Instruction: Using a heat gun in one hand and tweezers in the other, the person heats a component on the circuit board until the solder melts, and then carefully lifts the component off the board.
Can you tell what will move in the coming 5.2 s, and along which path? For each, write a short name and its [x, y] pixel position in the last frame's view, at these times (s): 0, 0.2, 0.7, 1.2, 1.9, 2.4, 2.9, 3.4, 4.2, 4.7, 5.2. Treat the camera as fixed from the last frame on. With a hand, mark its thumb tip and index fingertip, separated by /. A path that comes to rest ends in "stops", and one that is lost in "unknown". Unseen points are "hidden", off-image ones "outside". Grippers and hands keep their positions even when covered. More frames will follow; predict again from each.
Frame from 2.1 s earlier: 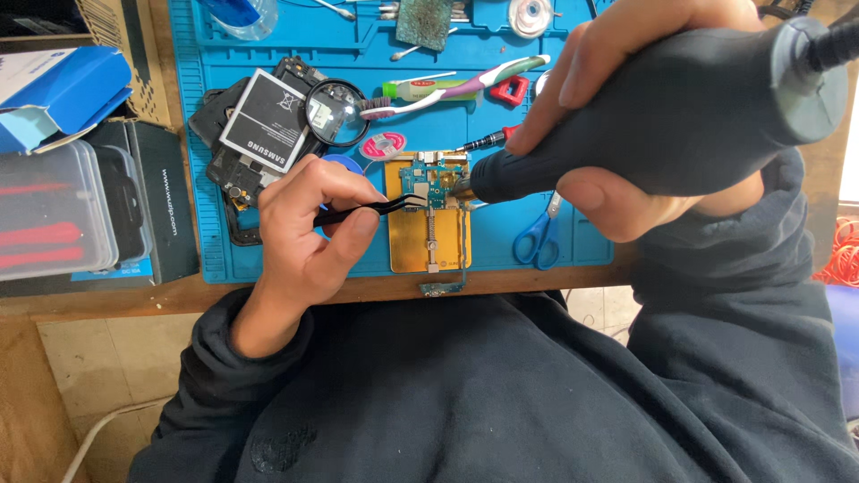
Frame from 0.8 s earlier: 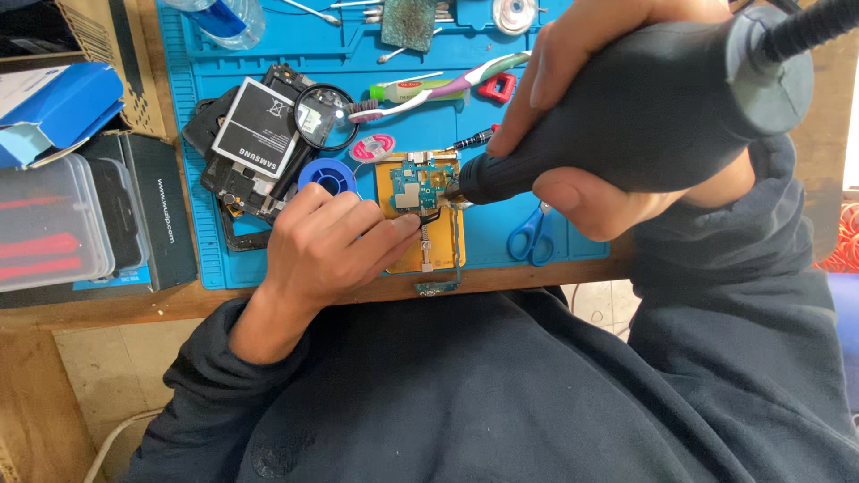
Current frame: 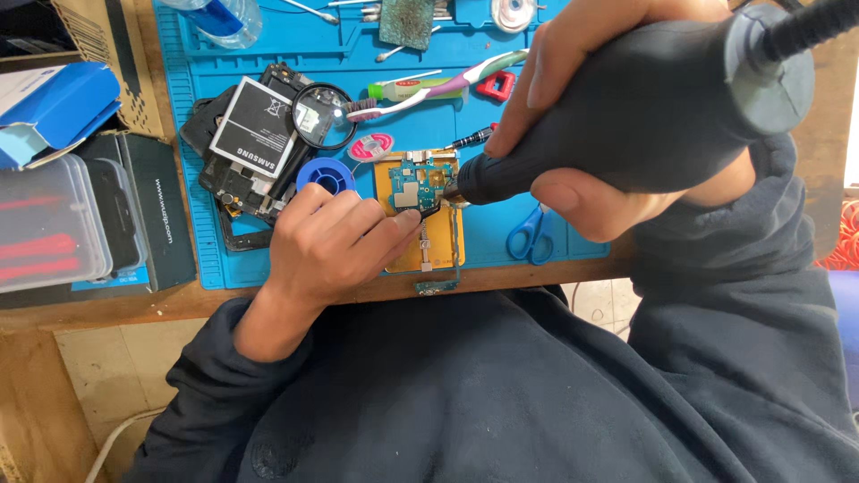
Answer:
dark gray heat gun: [615, 122] [614, 122] [616, 123] [617, 123] [613, 126] [604, 124] [602, 123] [603, 118] [617, 112] [632, 103] [645, 96]
black curved tweezers: [419, 219] [420, 219] [420, 218] [421, 219] [422, 220] [422, 221] [422, 221] [421, 220] [420, 217] [422, 215] [408, 192]
small square metal component: hidden hidden hidden hidden hidden hidden hidden [444, 195] [444, 195] [443, 196] [432, 174]
left hand: [416, 215]/[384, 241] [415, 215]/[391, 238] [417, 218]/[396, 234] [415, 214]/[385, 241] [407, 216]/[397, 235] [405, 216]/[398, 235] [405, 215]/[397, 236] [409, 216]/[398, 234] [408, 212]/[404, 228] [421, 229]/[410, 228] [409, 206]/[394, 208]

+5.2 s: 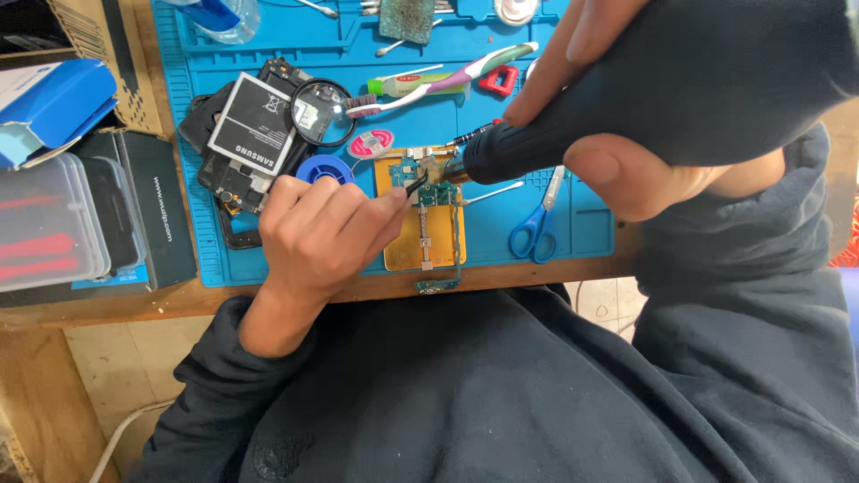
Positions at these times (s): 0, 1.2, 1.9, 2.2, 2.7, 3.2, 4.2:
dark gray heat gun: [651, 91] [800, 98] [706, 117] [704, 121] [694, 134] [689, 147] [665, 142]
black curved tweezers: [408, 190] [388, 221] [408, 229] stops
small square metal component: [432, 172] [416, 190] [436, 202] [440, 200] [440, 195] [438, 199] [418, 204]
left hand: [409, 204]/[394, 206] [384, 239]/[374, 235] [398, 236]/[397, 239] [402, 233]/[402, 235] [401, 231]/[401, 233] [403, 232]/[401, 235] [405, 232]/[393, 234]
right hand: [732, 117]/[748, 13] outside [835, 236]/[834, 148] [808, 242]/[818, 153] [811, 250]/[782, 165] [800, 256]/[828, 172] [770, 233]/[777, 151]

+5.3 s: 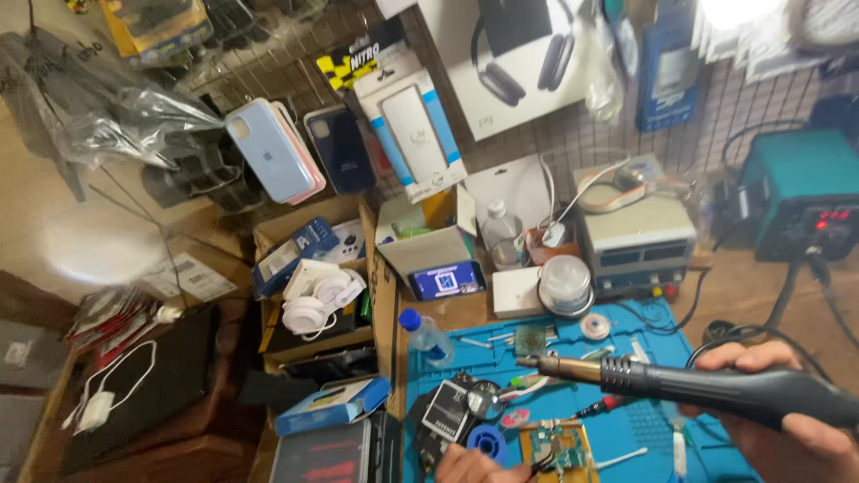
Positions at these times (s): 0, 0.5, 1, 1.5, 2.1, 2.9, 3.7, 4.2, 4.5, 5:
dark gray heat gun: [698, 389] [725, 385] [724, 388] [736, 405] [736, 408] [750, 414] [756, 417] [755, 419] [766, 427] [782, 433]
black curved tweezers: hidden [530, 468] [537, 470] [541, 479] [544, 479] [548, 482] [552, 482] stops
small square metal component: hidden hidden [557, 450] [561, 457] [565, 457] [567, 461] stops
right hand: [792, 423]/[742, 374] [857, 448]/[806, 377] outside/[808, 376] outside/[816, 395] outside/[819, 398] outside/[843, 403] outside/[848, 409] outside/[847, 411] outside/[852, 412] outside/[856, 422]

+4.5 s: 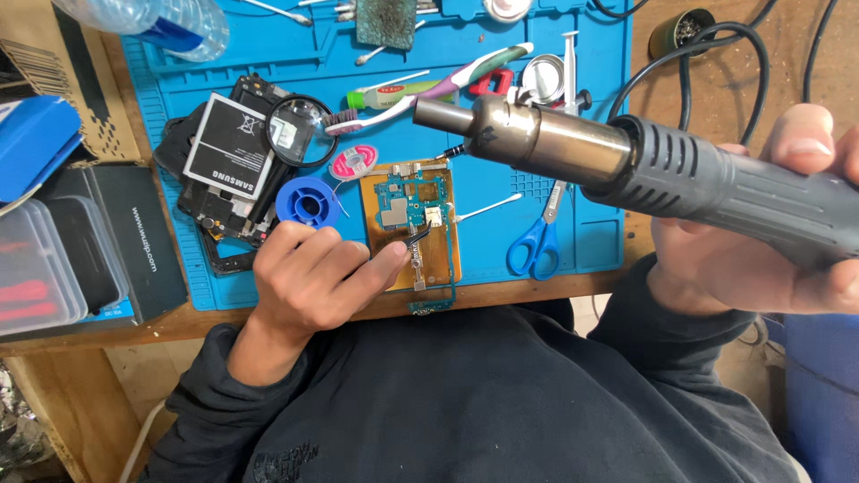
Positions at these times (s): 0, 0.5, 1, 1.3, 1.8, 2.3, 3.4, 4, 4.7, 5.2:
dark gray heat gun: [698, 178] [707, 183] [705, 190] [707, 191] [703, 189] [701, 191] [691, 201] [691, 183] [688, 185] [679, 187]
black curved tweezers: [408, 243] [412, 239] [410, 239] [410, 238] [407, 240] [402, 233] [406, 223] [392, 232] stops
left hand: [397, 251]/[404, 250] [400, 247]/[400, 251] [396, 252]/[398, 251] [398, 253]/[400, 250] [403, 253]/[395, 252] [401, 249]/[391, 246] [404, 238]/[393, 235] [389, 242]/[378, 243] stops
right hand: outside/[850, 185] outside/[834, 192] outside/[844, 195] outside/[839, 210] outside/[834, 206] outside/[836, 204] outside/[823, 213] outside/[856, 194] outside/[847, 192] outside

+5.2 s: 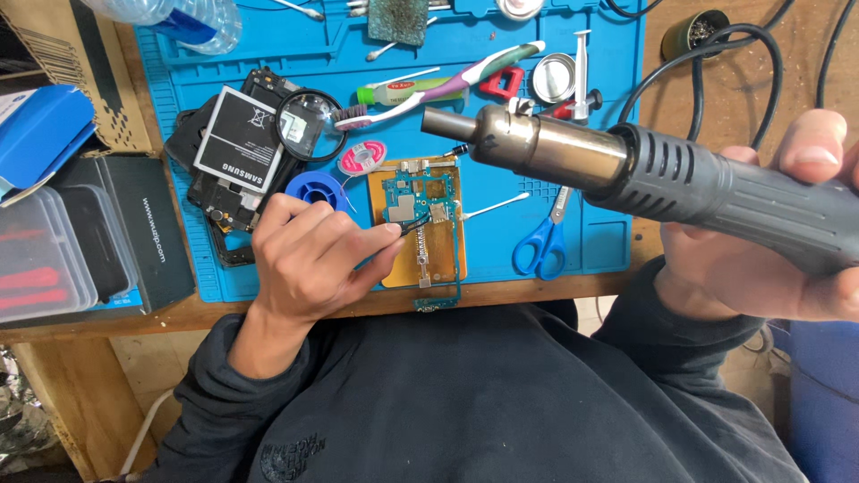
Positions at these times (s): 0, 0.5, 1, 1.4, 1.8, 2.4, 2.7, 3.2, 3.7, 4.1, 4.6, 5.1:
dark gray heat gun: [691, 186] [698, 193] [692, 198] [691, 198] [693, 197] [691, 200] [689, 204] [688, 209] stops
black curved tweezers: [404, 228] [405, 227] [416, 230] [417, 223] [417, 222] [420, 236] [421, 234] [415, 231] [410, 225] [415, 236] [407, 232] [407, 231]
right hand: outside outside/[851, 197] outside/[832, 205] outside/[835, 213] outside/[826, 218] outside/[823, 216] outside/[826, 226] outside/[841, 234] outside/[821, 231] outside/[834, 229] outside/[829, 223] outside/[835, 234]

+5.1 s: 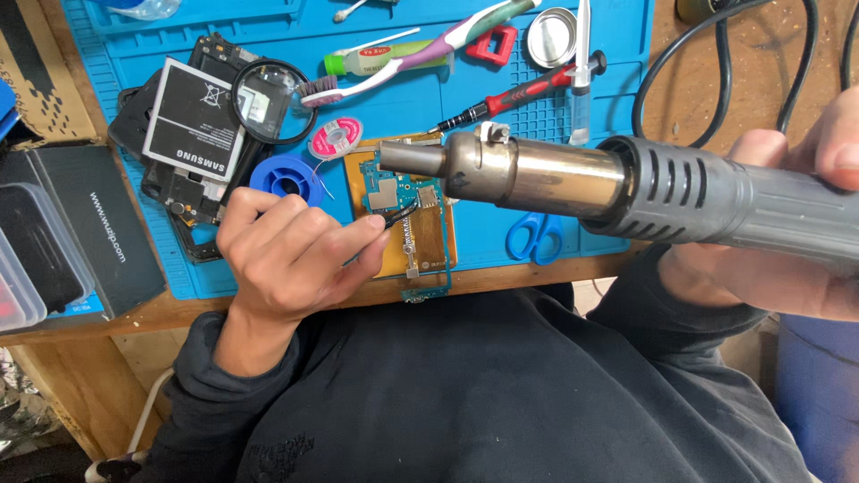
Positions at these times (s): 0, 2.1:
left hand: [383, 229]/[376, 231] [381, 211]/[373, 214]
right hand: outside [781, 148]/[829, 203]

